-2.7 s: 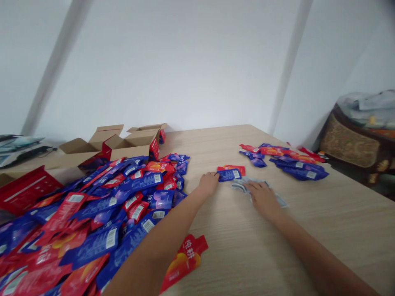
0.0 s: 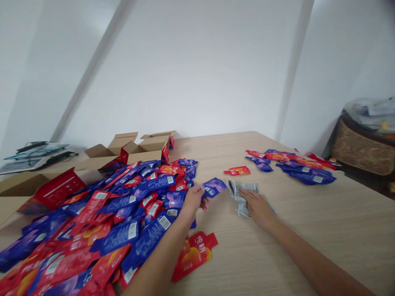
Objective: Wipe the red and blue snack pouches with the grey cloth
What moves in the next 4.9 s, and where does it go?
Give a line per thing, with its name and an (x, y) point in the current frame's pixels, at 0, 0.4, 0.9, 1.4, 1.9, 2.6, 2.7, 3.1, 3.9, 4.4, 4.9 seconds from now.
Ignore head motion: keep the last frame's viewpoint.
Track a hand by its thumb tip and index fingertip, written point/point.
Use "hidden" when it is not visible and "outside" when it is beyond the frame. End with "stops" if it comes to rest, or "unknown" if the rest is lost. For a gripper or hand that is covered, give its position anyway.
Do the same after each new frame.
grey cloth: (244, 197) (238, 193) (247, 187) (231, 203) (236, 196) (230, 200) (238, 194) (239, 194) (248, 194) stops
red snack pouch: (238, 171) (238, 171) (242, 172) (243, 200) (238, 203) (231, 207) (229, 208) (229, 208) (164, 162) hidden hidden
blue snack pouch: (315, 178) (315, 178) (315, 178) (315, 178) (315, 178) (315, 178) (315, 178) (315, 178) (315, 178) (319, 176) (294, 180)
left hand: (201, 182)/(201, 188) (218, 176)/(215, 173) (236, 181)/(236, 175) (229, 217)/(233, 216) (229, 214)/(232, 213) (226, 209)/(229, 213) (226, 209)/(228, 214) (226, 209)/(228, 214) (179, 173)/(184, 176) (235, 214)/(236, 207) (233, 212)/(235, 206)
right hand: (249, 202)/(238, 193) (235, 206)/(228, 195) (253, 191)/(242, 183) (235, 210)/(223, 198) (239, 207)/(229, 198) (234, 211)/(222, 202) (239, 207)/(227, 196) (238, 209)/(226, 198) (245, 201)/(237, 193) (283, 169)/(287, 161) unknown

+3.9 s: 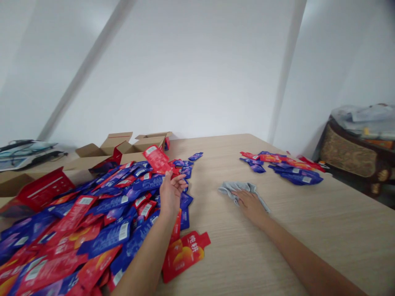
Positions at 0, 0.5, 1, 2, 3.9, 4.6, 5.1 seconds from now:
grey cloth: (241, 193) (242, 195) (242, 195) (233, 228) (220, 208) (227, 206) (237, 193)
blue snack pouch: (304, 178) (307, 176) (285, 180) (242, 186) (240, 205) (204, 182) (175, 162)
left hand: (174, 172)/(178, 175) (228, 213)/(229, 206) (226, 211)/(228, 205) (232, 195)/(232, 183) (223, 210)/(226, 213) (220, 216)/(225, 217) (179, 176)/(182, 183)
right hand: (238, 200)/(231, 193) (275, 169)/(279, 162) unknown

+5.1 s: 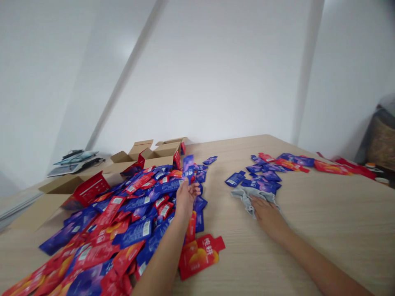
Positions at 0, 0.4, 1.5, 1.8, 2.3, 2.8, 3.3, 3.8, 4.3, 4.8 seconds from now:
grey cloth: (253, 198) (246, 204) (235, 209) (247, 200) (240, 214) (252, 200) (246, 202) (251, 196) (246, 198) (251, 199)
blue snack pouch: hidden hidden hidden (237, 212) (265, 217) hidden hidden hidden hidden hidden
blue snack pouch: (235, 178) (238, 177) (224, 190) stops
left hand: (192, 180)/(195, 186) (236, 186)/(232, 177) unknown
right hand: (257, 211)/(247, 201) (249, 213)/(240, 203) (245, 221)/(231, 206) (258, 207)/(247, 198) (247, 220)/(233, 209) (260, 213)/(247, 201) (248, 209)/(242, 201) (248, 205)/(245, 195) (245, 207)/(239, 198) (250, 205)/(244, 195)

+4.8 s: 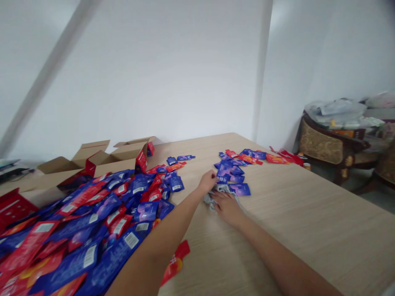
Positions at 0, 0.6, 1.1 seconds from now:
grey cloth: (217, 197) (203, 203) (205, 205)
blue snack pouch: (222, 179) (204, 223) (200, 225)
left hand: (218, 178)/(217, 177) (206, 219)/(205, 217) (206, 221)/(204, 217)
right hand: (216, 203)/(211, 194) (215, 209)/(205, 200) (210, 214)/(201, 205)

